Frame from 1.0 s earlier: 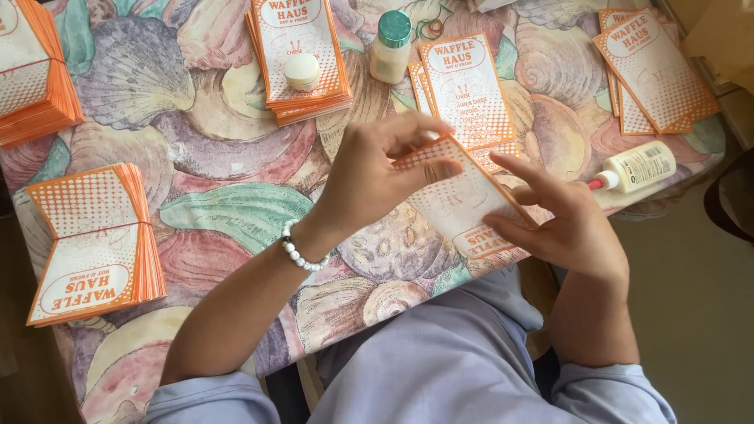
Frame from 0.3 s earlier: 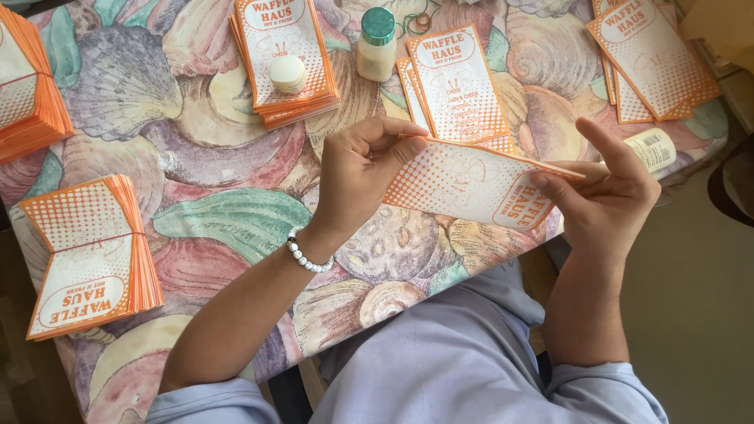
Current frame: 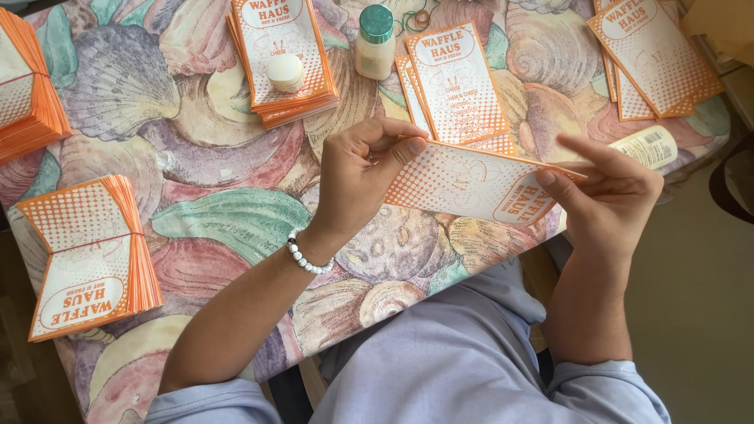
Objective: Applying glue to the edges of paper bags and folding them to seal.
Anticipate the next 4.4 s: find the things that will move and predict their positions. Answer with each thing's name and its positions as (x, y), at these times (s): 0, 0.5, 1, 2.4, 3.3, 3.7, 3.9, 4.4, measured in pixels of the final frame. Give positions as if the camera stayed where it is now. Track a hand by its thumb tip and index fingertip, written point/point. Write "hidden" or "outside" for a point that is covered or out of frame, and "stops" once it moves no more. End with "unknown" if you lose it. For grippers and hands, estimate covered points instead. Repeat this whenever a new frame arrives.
orange and white Waffle Haus paper bag: (474, 184) (472, 166) (461, 168) (489, 87) (633, 54) stops
Waffle Haus paper bag with printed flavor list: (456, 84) (456, 84) (456, 84) (456, 84) (474, 72) (484, 87) (494, 127) (477, 152)
left hand: (423, 142)/(423, 137) (431, 148)/(431, 142) (424, 142)/(423, 138) (422, 115)/(433, 101) (455, 192)/(452, 155) (452, 179)/(455, 135) (432, 158)/(478, 139) (443, 211)/(458, 185)
right hand: (537, 174)/(563, 136) (493, 167)/(528, 125) (504, 156)/(510, 150) (504, 115)/(518, 86) (501, 133)/(530, 102) (544, 128)/(547, 130) (463, 206)/(461, 197) (574, 163)/(581, 146)

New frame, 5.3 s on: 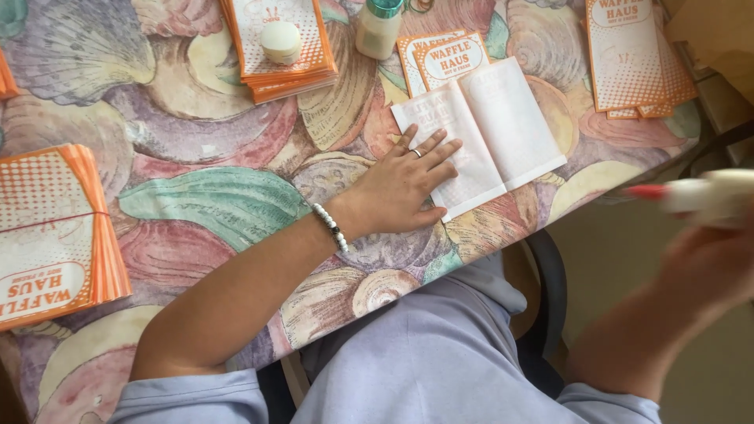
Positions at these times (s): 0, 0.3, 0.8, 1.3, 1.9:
glue bottle with red nozzle: (547, 195) (521, 209) (561, 197) (559, 200) (528, 209)

